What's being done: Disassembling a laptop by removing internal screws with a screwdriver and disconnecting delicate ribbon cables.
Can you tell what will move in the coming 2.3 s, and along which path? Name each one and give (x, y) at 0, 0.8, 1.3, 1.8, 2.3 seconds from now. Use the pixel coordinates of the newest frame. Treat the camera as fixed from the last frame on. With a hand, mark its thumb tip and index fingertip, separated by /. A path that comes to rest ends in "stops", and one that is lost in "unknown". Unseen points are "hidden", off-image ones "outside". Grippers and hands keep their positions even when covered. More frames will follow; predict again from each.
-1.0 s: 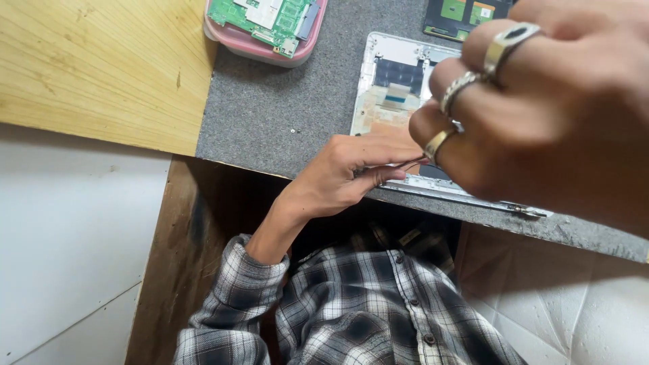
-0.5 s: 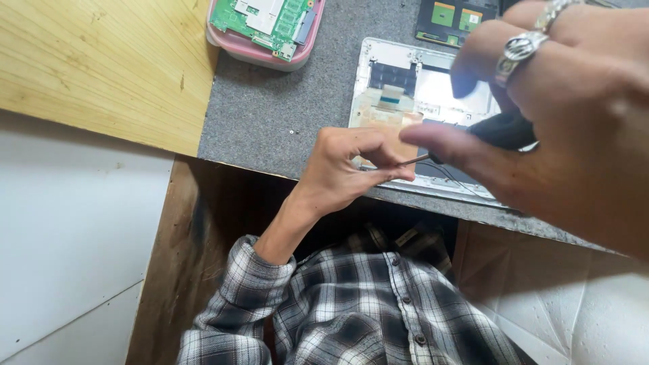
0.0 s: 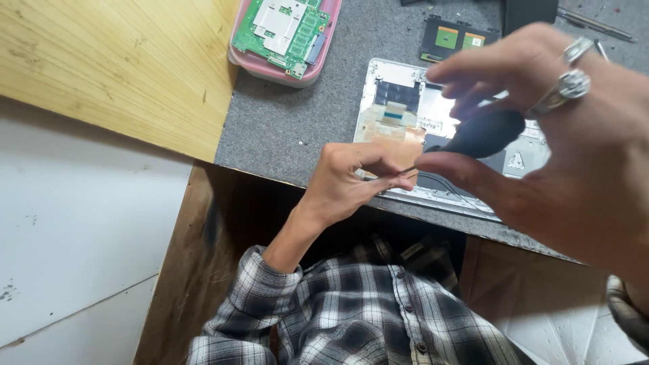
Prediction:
long black-handled screwdriver: hidden (488, 141) (531, 120) (517, 203) (494, 211)
left hand: (411, 186)/(406, 175) (411, 191)/(414, 168) (335, 149)/(339, 130) (341, 181)/(337, 148) (368, 196)/(364, 173)

